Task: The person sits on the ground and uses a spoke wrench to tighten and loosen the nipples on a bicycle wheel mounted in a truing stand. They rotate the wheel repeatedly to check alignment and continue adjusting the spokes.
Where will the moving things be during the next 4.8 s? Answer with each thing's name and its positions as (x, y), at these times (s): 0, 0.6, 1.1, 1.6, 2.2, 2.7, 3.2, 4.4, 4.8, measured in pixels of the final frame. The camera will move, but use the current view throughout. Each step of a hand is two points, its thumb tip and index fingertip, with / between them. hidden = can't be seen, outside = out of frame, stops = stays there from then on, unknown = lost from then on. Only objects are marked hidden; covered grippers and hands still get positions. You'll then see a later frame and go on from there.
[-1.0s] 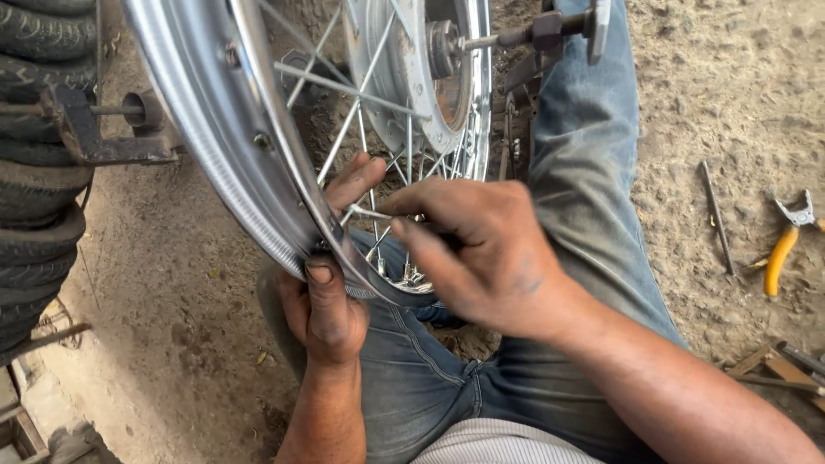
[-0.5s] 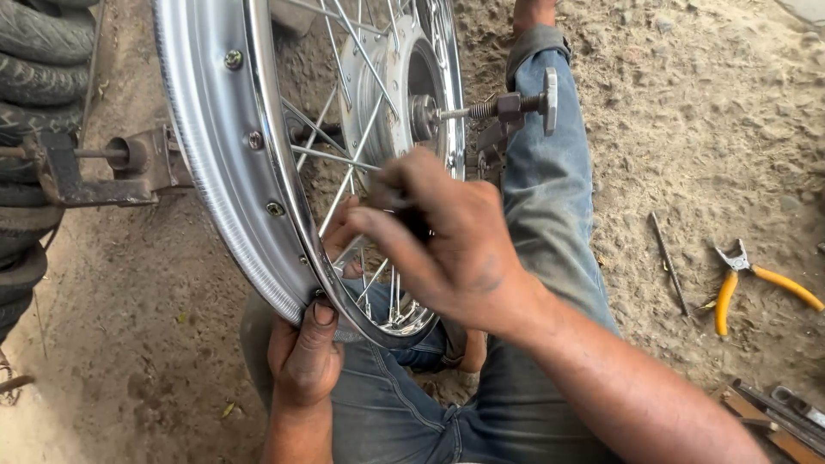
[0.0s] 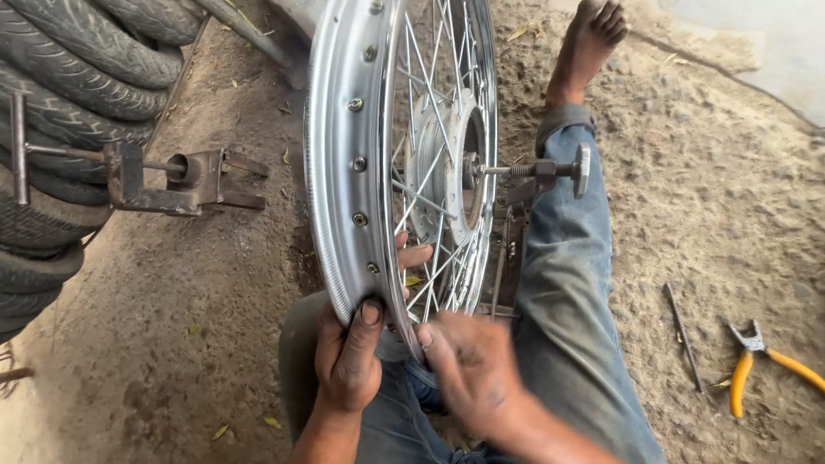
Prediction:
small metal spoke wrench: hidden hidden (452, 306) (437, 301) (432, 336) (431, 320) (436, 281) (465, 313) (493, 274)
left hand: (368, 307)/(403, 277) (365, 316)/(392, 294) (379, 309)/(399, 290) (381, 313)/(416, 275) (384, 318)/(422, 295) (381, 320)/(404, 296) (385, 330)/(399, 301) (386, 321)/(403, 289) (376, 313)/(390, 280)
right hand: (428, 322)/(446, 345) (427, 266)/(448, 286) (458, 304)/(460, 305) (438, 302)/(444, 302) (442, 345)/(430, 318) (454, 327)/(438, 316) (434, 209)/(426, 217) (448, 292)/(480, 296) (491, 263)/(497, 253)

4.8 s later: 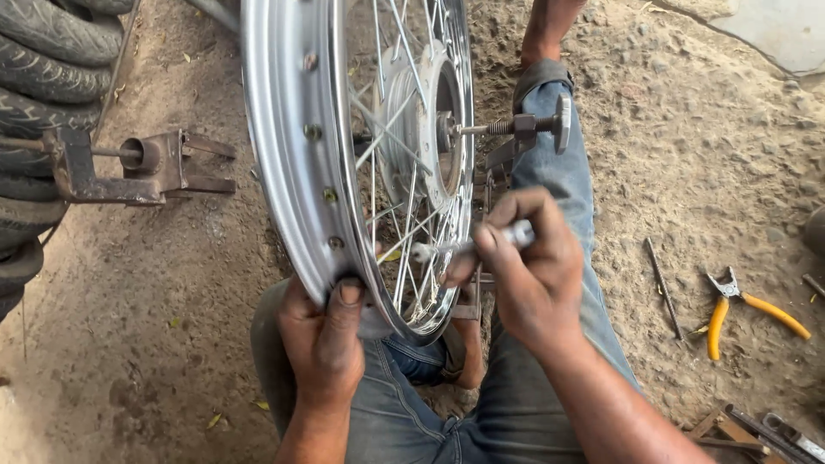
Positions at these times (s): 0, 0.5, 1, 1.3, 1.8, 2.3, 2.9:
small metal spoke wrench: (472, 244) (422, 280) (411, 291) (390, 296) hidden hidden (403, 272)
left hand: (351, 296)/(364, 259) (365, 303)/(371, 274) (358, 307)/(354, 281) (352, 310)/(351, 285) (343, 300)/(364, 281) (346, 298)/(352, 277) (350, 295)/(359, 275)
right hand: (468, 233)/(474, 221) (422, 291)/(418, 274) (398, 312)/(400, 292) (399, 312)/(427, 298) (379, 306)/(414, 322) (385, 296)/(389, 259) (389, 292)/(431, 274)

